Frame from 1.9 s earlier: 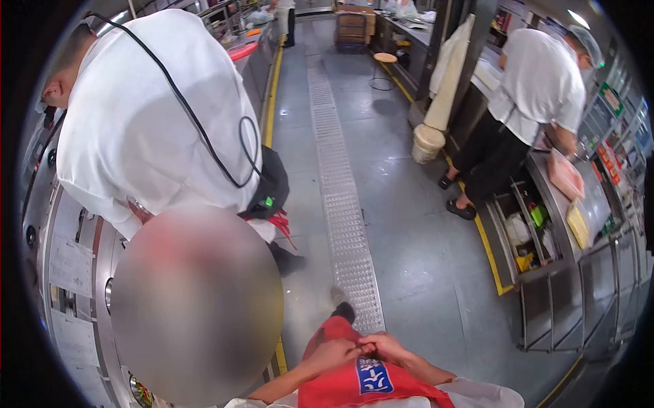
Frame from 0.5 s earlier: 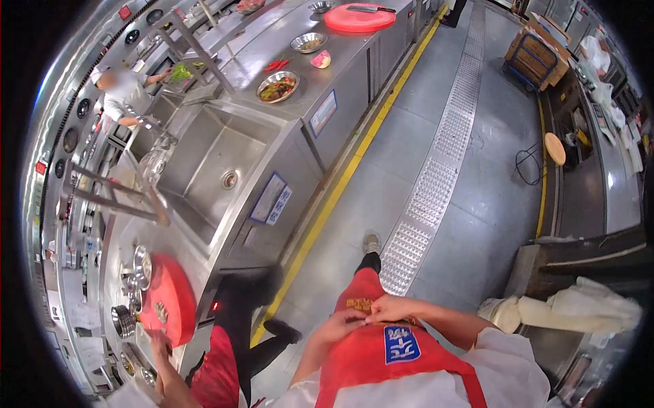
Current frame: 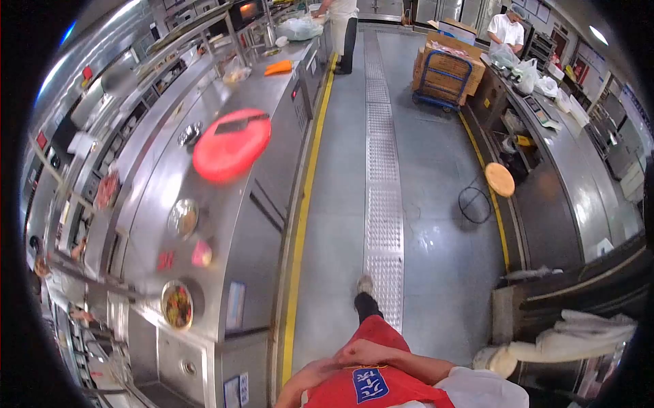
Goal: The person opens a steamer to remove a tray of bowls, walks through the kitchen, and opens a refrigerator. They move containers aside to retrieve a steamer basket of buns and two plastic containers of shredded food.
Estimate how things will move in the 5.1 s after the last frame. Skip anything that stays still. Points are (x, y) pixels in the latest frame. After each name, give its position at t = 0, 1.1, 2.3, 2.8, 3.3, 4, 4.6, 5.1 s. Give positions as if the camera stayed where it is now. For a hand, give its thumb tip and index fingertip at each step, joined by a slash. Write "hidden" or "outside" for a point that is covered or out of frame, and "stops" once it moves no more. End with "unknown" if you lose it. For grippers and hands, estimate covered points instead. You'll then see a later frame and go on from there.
left hand: (336, 369)/(340, 364) (376, 56)/(376, 61) (395, 17)/(394, 19) (411, 10)/(412, 12) (422, 18)/(421, 20) (443, 20)/(443, 21) (452, 23)/(452, 24) (471, 18)/(471, 18)
right hand: (341, 360)/(347, 364) (376, 56)/(376, 58) (402, 15)/(402, 17) (417, 24)/(418, 26) (441, 28)/(442, 29) (451, 16)/(452, 18) (464, 17)/(465, 19) (471, 17)/(471, 19)

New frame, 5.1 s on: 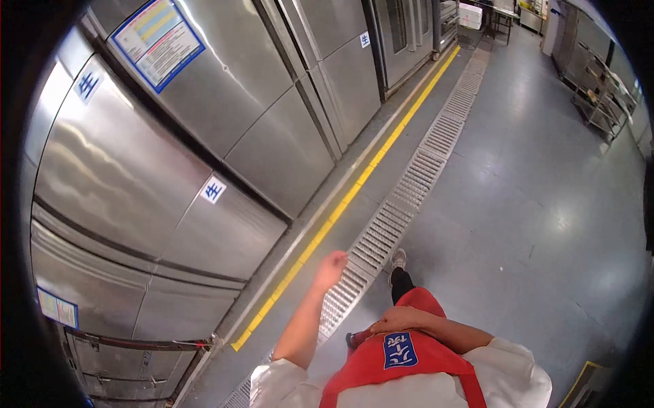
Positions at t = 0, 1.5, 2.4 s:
stainless steel refrigerator door with poster: (199, 66) (204, 108) (166, 201)
stainless steel refrigerator door with small label: (332, 20) (319, 10) outside
left hand: (345, 259)/(345, 256) (351, 101)/(332, 112) (269, 215)/(256, 234)
right hand: (377, 331)/(387, 329) (308, 44)/(306, 40) (305, 49)/(303, 39)

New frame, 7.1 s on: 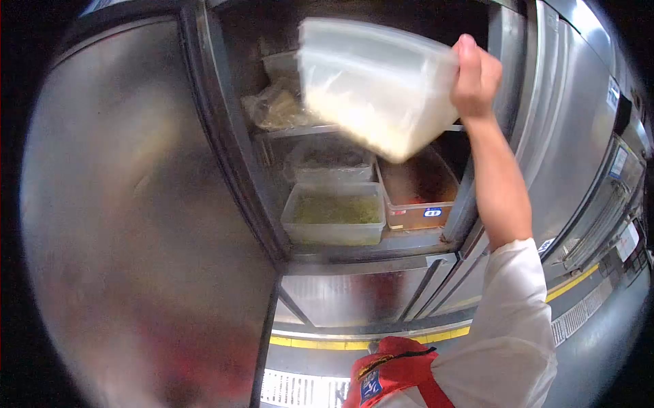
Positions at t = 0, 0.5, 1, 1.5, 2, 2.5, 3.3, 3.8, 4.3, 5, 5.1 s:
stainless steel refrigerator door with small label: (567, 143) (567, 143) (567, 143) (567, 143) (571, 149) (625, 223) stops
stacked translucent plastic containers of shredded food: (378, 87) (385, 284) (451, 322) (475, 344) (431, 363) (433, 349) (441, 338) (434, 357) (448, 347) (479, 341) (481, 340)
clear plastic bag of white food: hidden hidden hidden hidden hidden (526, 101) (526, 101) (530, 96) (558, 268) (521, 314) (524, 307)
left hand: outside (292, 335)/(317, 311) (374, 332)/(384, 310) (411, 345)/(415, 321) (387, 369)/(395, 339) (398, 343)/(393, 316) (405, 345)/(401, 315) (402, 384)/(391, 348) (414, 361)/(404, 329) (440, 350)/(421, 323) (437, 352)/(420, 326)
right hand: (463, 42)/(456, 66) (441, 341)/(458, 316) (514, 357)/(516, 334) (528, 370)/(530, 349) (510, 186)/(514, 171) (626, 317)/(623, 310) (602, 179)/(607, 164) (545, 82)/(547, 83) (566, 232)/(571, 224) (516, 328)/(508, 327) (517, 332)/(515, 328)

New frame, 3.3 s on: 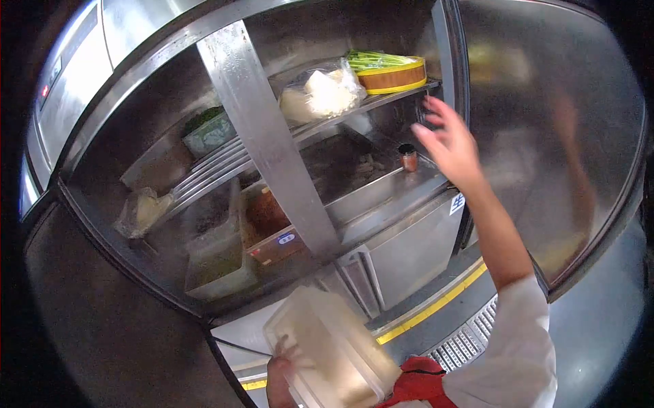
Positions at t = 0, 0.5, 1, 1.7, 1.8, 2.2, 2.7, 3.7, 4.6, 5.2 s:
stacked translucent plastic containers of shredded food: (330, 349) (320, 368) (334, 357) (348, 350) (348, 350) (359, 341) (361, 330) (388, 310) (455, 240) (460, 230)
clear plastic bag of white food: (321, 94) (312, 90) (419, 254) (410, 308) (408, 301) (431, 339) (429, 332) (455, 323) (500, 271) hidden
wrapped bunch of green stalks: (380, 60) (380, 60) (380, 60) (380, 60) (380, 60) (380, 60) (380, 60) (380, 60) (384, 57) (375, 18)
left hand: (285, 362)/(284, 337) (285, 394)/(276, 366) (291, 374)/(286, 348) (304, 364)/(294, 341) (303, 366)/(293, 344) (319, 341)/(307, 325) (303, 351)/(292, 338) (319, 306)/(294, 290) (353, 65)/(365, 49) (334, 33)/(339, 14)
right hand: (421, 130)/(433, 102) (320, 64)/(331, 61) (411, 212)/(414, 201) (378, 334)/(385, 329) (377, 339)/(392, 329) (391, 327)/(388, 328) (396, 320)/(397, 321) (421, 303)/(421, 308) (483, 241)/(483, 247) (490, 237)/(487, 240)

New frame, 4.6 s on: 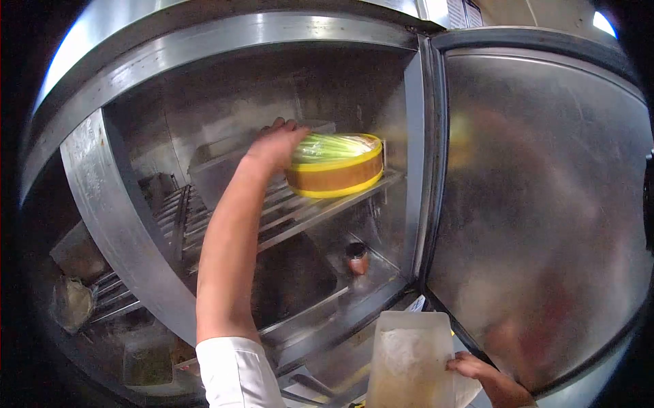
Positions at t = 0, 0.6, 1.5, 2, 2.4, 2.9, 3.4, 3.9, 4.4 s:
stacked translucent plastic containers of shredded food: (412, 364) (419, 353) (416, 356) (416, 358) (420, 351) (410, 357) (413, 360) (413, 361) (419, 365)
wrapped bunch of green stalks: (327, 147) (312, 89) (253, 190) (275, 213) (275, 213) (275, 213) (275, 213) (275, 213) hidden
wrapped bunch of scallions with white ends: hidden (333, 143) (333, 143) (336, 145) (340, 111) (240, 198) (252, 203) stops
yellow-rimmed steamer basket of buns: (335, 172) (335, 172) (335, 172) (335, 172) (335, 172) (335, 172) (341, 158) (320, 106) (255, 184)
left hand: (284, 155)/(304, 129) (256, 109)/(265, 77) (212, 219)/(204, 186) (311, 141)/(321, 115) (308, 120)/(315, 96) (236, 191)/(237, 169) (356, 173)/(336, 152) (323, 125)/(300, 101) (256, 237)/(228, 204)

